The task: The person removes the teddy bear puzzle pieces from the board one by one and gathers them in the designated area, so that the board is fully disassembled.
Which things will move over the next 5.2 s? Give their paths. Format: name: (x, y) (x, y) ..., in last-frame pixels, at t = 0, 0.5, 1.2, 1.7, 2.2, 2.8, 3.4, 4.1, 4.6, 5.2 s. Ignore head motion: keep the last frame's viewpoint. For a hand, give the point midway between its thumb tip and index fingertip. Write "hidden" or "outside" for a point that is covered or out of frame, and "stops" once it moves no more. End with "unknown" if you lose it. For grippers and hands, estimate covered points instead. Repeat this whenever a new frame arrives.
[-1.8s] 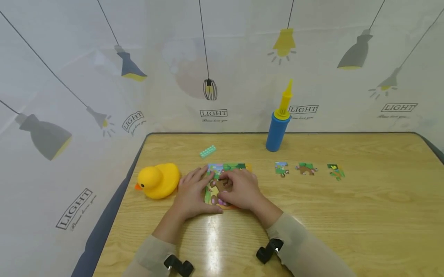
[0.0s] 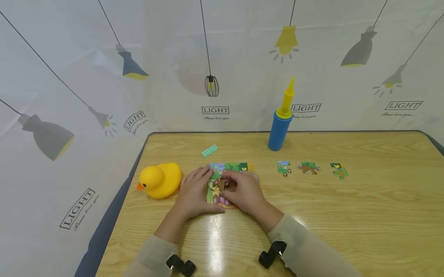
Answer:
puzzle piece with bear arm and yellow background: (218, 185) (219, 184) (222, 179) (234, 178) (271, 181) (287, 186) (289, 188) stops
right hand: (221, 182) (222, 181) (224, 177) (236, 176) (271, 179) (287, 182) (290, 184) (290, 184) (286, 182) (242, 184)

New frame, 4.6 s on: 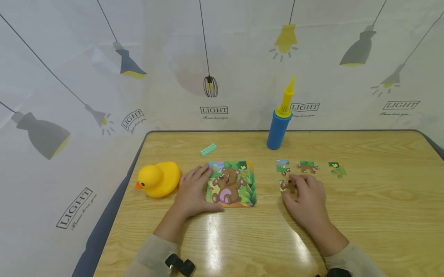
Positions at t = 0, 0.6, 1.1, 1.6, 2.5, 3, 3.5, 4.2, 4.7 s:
right hand: (284, 180) (241, 182) (225, 177) (227, 181) (226, 186) (227, 182) stops

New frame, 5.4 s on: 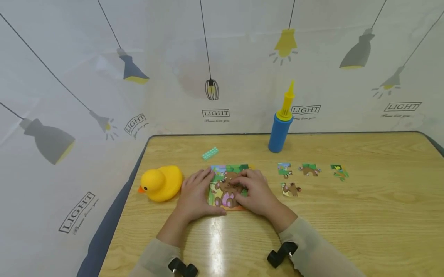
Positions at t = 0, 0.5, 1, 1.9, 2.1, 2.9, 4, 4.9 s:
brown puzzle piece with bear chest: (232, 186) (233, 186) (233, 187) (259, 198) (270, 198) (312, 191) (314, 188) (314, 188)
right hand: (232, 186) (233, 182) (236, 185) (263, 197) (273, 199) (315, 194) (317, 185) (312, 191)

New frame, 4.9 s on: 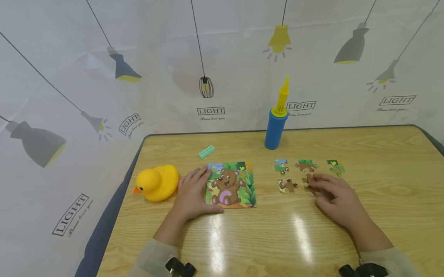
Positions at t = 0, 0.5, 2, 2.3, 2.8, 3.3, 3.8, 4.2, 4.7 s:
right hand: (308, 187) (292, 183) (244, 182) stops

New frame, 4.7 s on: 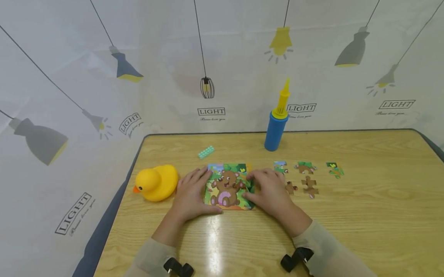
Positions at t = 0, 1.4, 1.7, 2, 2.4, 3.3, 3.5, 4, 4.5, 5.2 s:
puzzle piece with bear paw and green leaves: (246, 185) (259, 192) (268, 195) (283, 193) (316, 190) (340, 192) stops
right hand: (244, 184) (260, 190) (268, 190) (283, 188) (315, 187) (340, 188) (340, 187) (335, 182) (282, 188) (237, 195)

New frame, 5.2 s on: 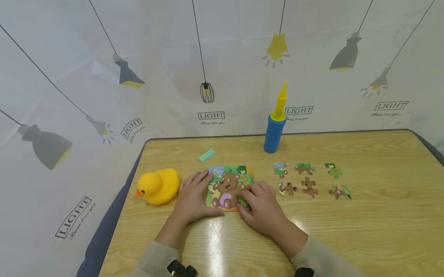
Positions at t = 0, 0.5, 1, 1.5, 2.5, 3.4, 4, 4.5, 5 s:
corner puzzle piece with bear foot: (214, 202) (214, 202) (214, 202) (214, 202) (214, 202) (215, 202) (218, 201) (239, 207) (268, 211)
right hand: (238, 196) (223, 194) (217, 192) (217, 196) (216, 196) (216, 195) (218, 197) (239, 206) (267, 211)

